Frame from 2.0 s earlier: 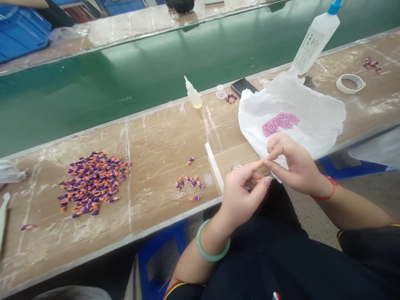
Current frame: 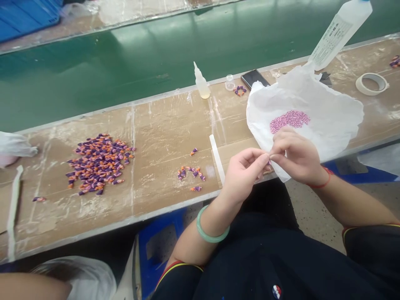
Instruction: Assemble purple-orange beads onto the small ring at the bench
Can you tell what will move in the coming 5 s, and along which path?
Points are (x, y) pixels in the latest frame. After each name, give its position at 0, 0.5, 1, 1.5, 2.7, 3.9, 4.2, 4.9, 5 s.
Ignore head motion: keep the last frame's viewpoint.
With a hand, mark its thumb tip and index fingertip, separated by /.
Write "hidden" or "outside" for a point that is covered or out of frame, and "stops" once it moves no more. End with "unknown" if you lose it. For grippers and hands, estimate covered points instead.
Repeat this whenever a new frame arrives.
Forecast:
purple-orange bead: hidden hidden hidden hidden (225, 174) (239, 193) stops
left hand: (272, 155)/(269, 160) (266, 159)/(266, 163) (267, 166)/(266, 173) (263, 164)/(259, 168) (228, 177)/(226, 176) (239, 201)/(237, 195) stops
right hand: (269, 158)/(275, 161) (274, 155)/(273, 159) (273, 165)/(276, 172) (270, 166)/(274, 173) (242, 162)/(252, 165) (247, 196)/(254, 201) (247, 198)/(257, 202) (244, 196)/(253, 200) (244, 195)/(253, 199)

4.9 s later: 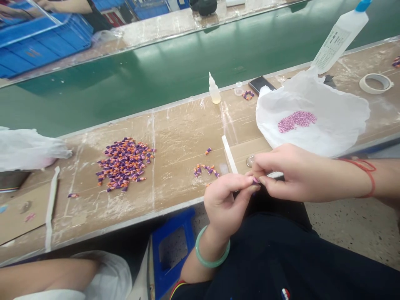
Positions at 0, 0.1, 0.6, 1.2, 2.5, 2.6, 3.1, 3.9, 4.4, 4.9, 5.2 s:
purple-orange bead: hidden hidden hidden hidden (229, 173) (231, 175) (277, 166) hidden hidden hidden hidden
left hand: (257, 186)/(256, 182) (256, 186)/(256, 182) (249, 185)/(255, 185) (208, 173)/(212, 172) (228, 172)/(224, 176) (230, 173)/(227, 177) (277, 163)/(277, 169) (282, 164)/(286, 168) (280, 167)/(278, 175) (278, 176)/(279, 187) (278, 178)/(277, 189)
right hand: (262, 181)/(271, 185) (262, 181)/(271, 184) (263, 178)/(262, 185) (285, 150)/(277, 151) (295, 128)/(296, 132) (295, 129)/(297, 132) (297, 147)/(301, 152) (296, 159)/(284, 163) (293, 171)/(283, 174) (293, 178)/(293, 185) (290, 179)/(293, 187)

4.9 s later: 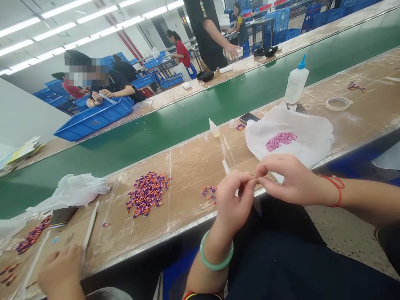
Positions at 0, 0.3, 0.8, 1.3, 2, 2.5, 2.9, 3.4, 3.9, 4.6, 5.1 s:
purple-orange bead: hidden hidden (242, 180) (232, 188) (230, 187) (232, 186) (237, 191) (240, 192) (238, 192) (239, 196) (233, 208)
thin glue pick: hidden hidden hidden hidden hidden (240, 183) (243, 191) (242, 192) hidden hidden hidden
left hand: (253, 179)/(255, 188) (254, 181)/(255, 190) (242, 180)/(241, 181) (232, 191)/(231, 189) (231, 190)/(230, 189) (233, 191)/(230, 189) (238, 197)/(233, 192) (241, 199)/(236, 194) (240, 199)/(236, 198) (241, 201)/(236, 201) (235, 213)/(229, 210)
right hand: (262, 179)/(262, 184) (263, 181)/(265, 186) (252, 176)/(258, 180) (254, 171)/(258, 173) (253, 172)/(256, 173) (241, 179)/(248, 182) (244, 187)/(247, 192) (242, 190)/(252, 192) (242, 192)/(248, 195) (244, 194)/(244, 201) (245, 201)/(241, 206)

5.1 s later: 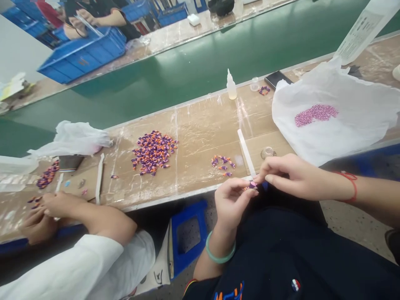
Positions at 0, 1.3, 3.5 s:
small bunch of purple-orange beads: (223, 163) (223, 166) (213, 83)
left hand: (255, 191)/(249, 186) (221, 172)/(221, 162) (209, 79)/(206, 73)
right hand: (270, 180)/(262, 185) (231, 181)/(223, 153) (267, 186)/(261, 182)

